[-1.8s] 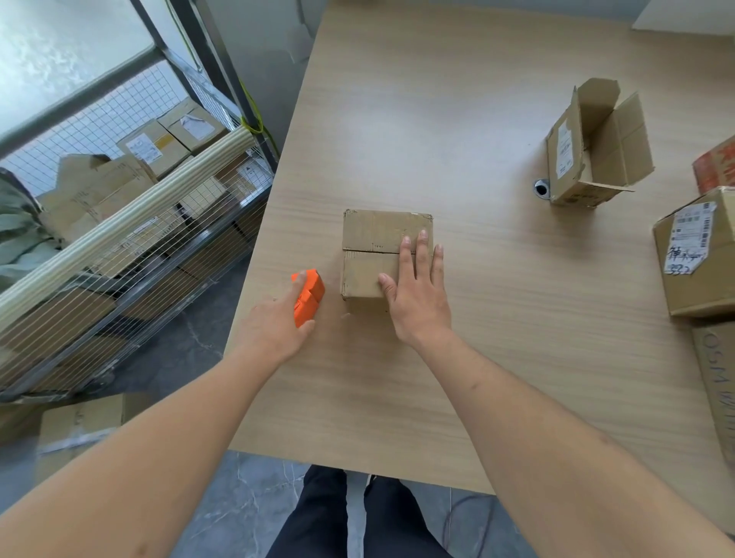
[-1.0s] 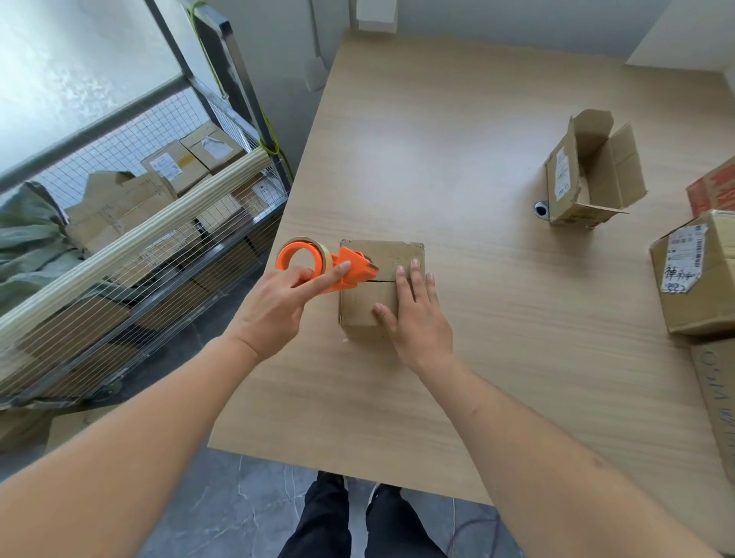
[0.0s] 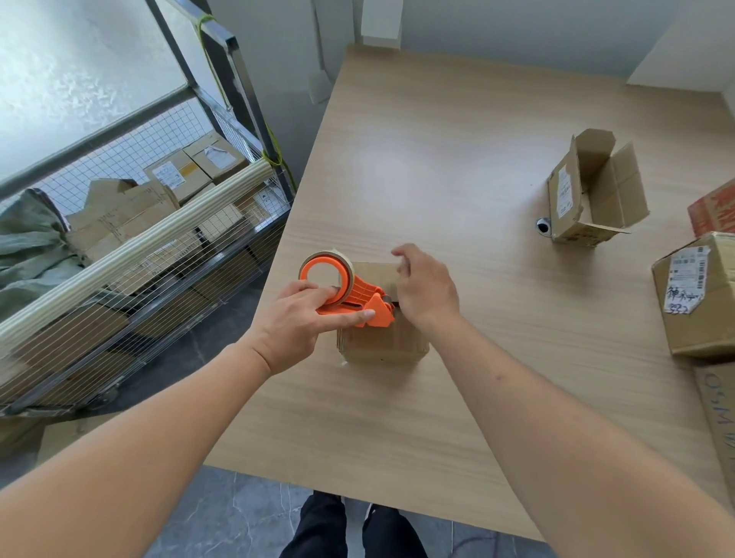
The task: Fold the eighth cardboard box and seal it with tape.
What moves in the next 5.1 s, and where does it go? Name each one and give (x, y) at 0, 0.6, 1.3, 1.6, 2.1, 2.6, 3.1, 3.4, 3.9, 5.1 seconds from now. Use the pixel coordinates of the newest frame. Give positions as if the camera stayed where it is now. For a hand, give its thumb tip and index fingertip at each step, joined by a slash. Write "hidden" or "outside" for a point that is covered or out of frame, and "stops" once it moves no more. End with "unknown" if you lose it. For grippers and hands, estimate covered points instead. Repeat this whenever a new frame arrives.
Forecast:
left hand: (318, 313)/(366, 305) (310, 306)/(365, 306) (309, 308)/(360, 308) (308, 309)/(362, 308) (308, 307)/(362, 309) (300, 307)/(348, 302) (307, 309)/(360, 312) (306, 309)/(361, 311) (305, 308)/(361, 310) (311, 310)/(364, 309)
right hand: (413, 266)/(396, 249) (354, 250)/(340, 249) (350, 244)/(337, 239) (348, 246)/(340, 248) (349, 246)/(342, 249) (375, 250)/(361, 248) (352, 251)/(332, 246) (351, 255)/(339, 253) (348, 249)/(340, 251) (353, 270)/(351, 246)

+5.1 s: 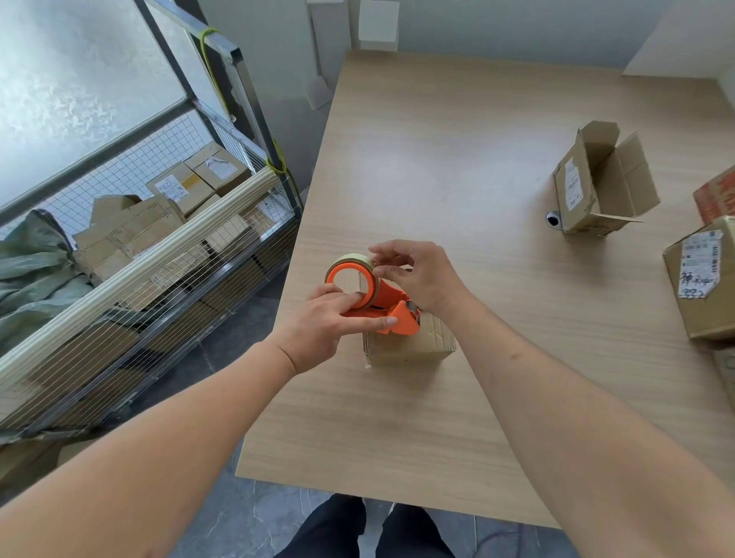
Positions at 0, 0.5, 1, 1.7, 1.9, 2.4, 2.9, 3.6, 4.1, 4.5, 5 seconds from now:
orange tape dispenser: (372, 300) (379, 301) (375, 305) (393, 328) (383, 319) (354, 300) (339, 304) (351, 306) (355, 303) stops
left hand: (336, 316)/(391, 312) (338, 314)/(396, 307) (346, 320)/(379, 279) (383, 334)/(396, 292) (377, 317)/(389, 271) (362, 284)/(362, 250) (348, 285)/(350, 257) (372, 287)/(367, 264) stops
right hand: (378, 274)/(374, 250) (388, 264)/(385, 266) (421, 268)/(417, 274) (437, 292)/(439, 291) (450, 295)/(453, 297) (460, 276)/(464, 283) (443, 281)/(447, 286) (453, 300)/(457, 306) (447, 307)/(452, 313) (453, 302)/(454, 316) (443, 311)/(451, 288)

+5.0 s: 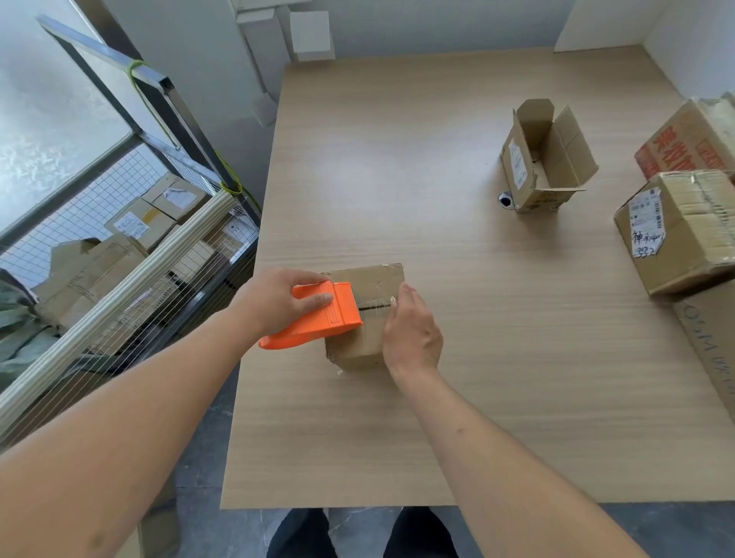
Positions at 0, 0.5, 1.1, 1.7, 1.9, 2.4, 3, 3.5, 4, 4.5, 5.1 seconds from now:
small cardboard box: (369, 314) (367, 316) (364, 313) (365, 314) (368, 315) (373, 310) (392, 292) (394, 306) stops
orange tape dispenser: (314, 314) (308, 311) (255, 322) (279, 327) (279, 327) (294, 344) (271, 318) (287, 286) (321, 317) (327, 321) (316, 314)
left hand: (330, 292)/(325, 273) (321, 291)/(325, 273) (265, 304)/(279, 286) (291, 310)/(297, 292) (295, 308)/(301, 290) (313, 320)/(314, 312) (267, 316)/(280, 293) (268, 304)/(284, 304) (289, 326)/(310, 334) (295, 335)/(314, 338) (290, 334)/(299, 325)
right hand: (402, 307)/(408, 283) (374, 300)/(405, 276) (377, 302)/(406, 278) (340, 302)/(406, 277) (314, 303)/(369, 275) (325, 306)/(366, 276) (370, 327)/(361, 273) (368, 282)/(349, 274) (351, 275)/(304, 257) (335, 270)/(327, 270) (345, 298)/(360, 295)

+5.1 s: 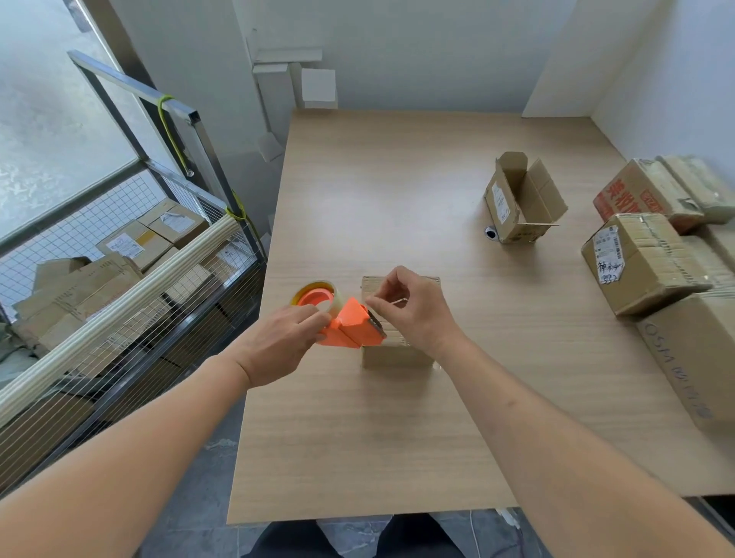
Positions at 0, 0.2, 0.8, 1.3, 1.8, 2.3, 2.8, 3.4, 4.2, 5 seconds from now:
orange tape dispenser: (341, 318) (341, 325) (321, 346) (334, 349) (337, 346) (338, 342) (338, 342) (326, 348) (328, 348) (321, 349)
left hand: (317, 335)/(326, 327) (323, 337)/(326, 326) (314, 345)/(310, 331) (337, 350)/(325, 336) (341, 346)/(328, 337) (342, 342)/(329, 334) (345, 340)/(333, 334) (328, 345)/(321, 338) (350, 331)/(335, 314) (339, 338)/(325, 331)
right hand: (370, 302)/(384, 299) (372, 307)/(384, 307) (438, 343)/(450, 346) (448, 343)/(454, 345) (447, 341)/(465, 326) (445, 336)/(458, 336) (432, 336)/(430, 334) (417, 361)/(403, 356) (368, 341)/(381, 338) (370, 343)/(379, 341)

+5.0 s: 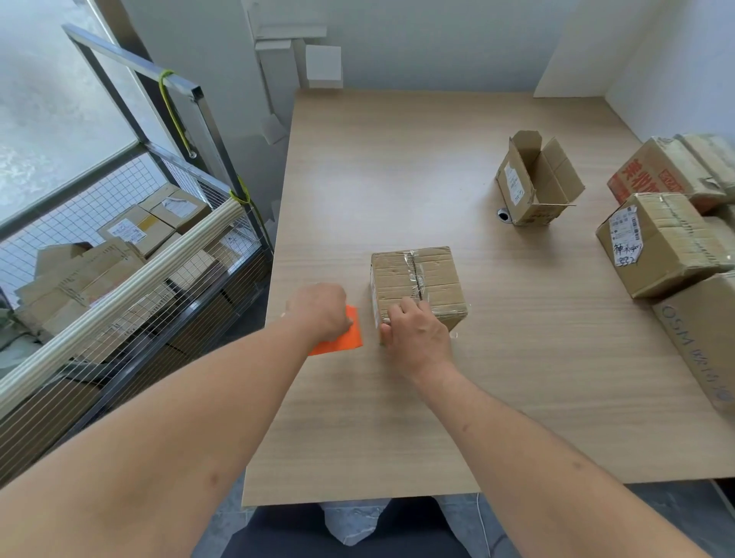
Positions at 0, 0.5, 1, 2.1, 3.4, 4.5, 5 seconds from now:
small cardboard box: (417, 291) (416, 289) (413, 284) (388, 295) stops
orange tape dispenser: (334, 331) (333, 316) (319, 275) (339, 304) (354, 306) (340, 293) (342, 318)
left hand: (353, 319)/(338, 313) (332, 312)/(325, 307) (314, 301)/(316, 291) (315, 322)/(329, 319) (321, 313)/(335, 318) (320, 312)/(322, 312) (338, 327)/(326, 315)
right hand: (385, 324)/(394, 323) (382, 325)/(394, 306) (420, 341)/(404, 298) (385, 267)/(347, 244) (373, 262)/(365, 259) (377, 273)/(394, 270) (382, 303)/(395, 298)

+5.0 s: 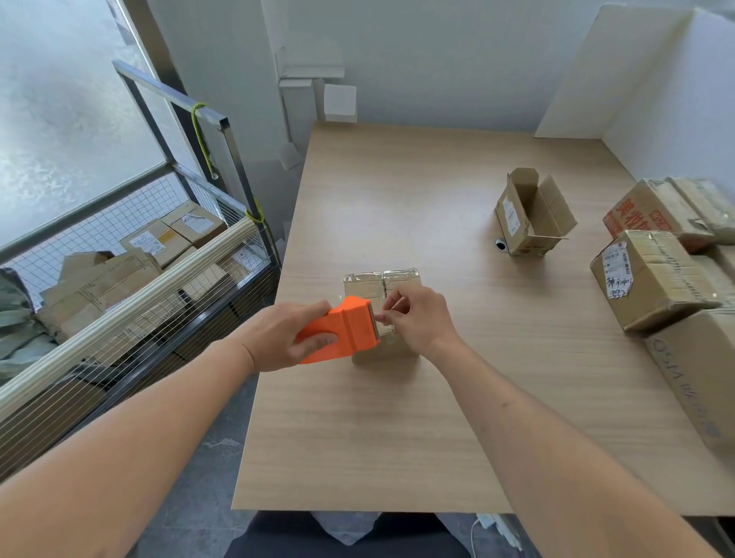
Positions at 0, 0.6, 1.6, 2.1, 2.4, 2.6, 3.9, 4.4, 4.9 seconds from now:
orange tape dispenser: (338, 330) (316, 344) (325, 346) (329, 348) (327, 349) (323, 347) (302, 369) (311, 343) (321, 338)
left hand: (333, 338)/(323, 326) (321, 347)/(301, 338) (329, 349)/(310, 346) (332, 351)/(314, 347) (329, 351)/(313, 349) (321, 349)/(309, 347) (317, 354)/(309, 348) (302, 348)/(304, 339) (325, 357)/(321, 337)
right hand: (377, 319)/(388, 315) (430, 332)/(442, 331) (426, 329)/(443, 313) (426, 327)/(418, 324) (383, 334)/(379, 332) (380, 336)/(378, 333) (374, 341)/(365, 324) (357, 349)/(368, 329) (347, 344)/(360, 334)

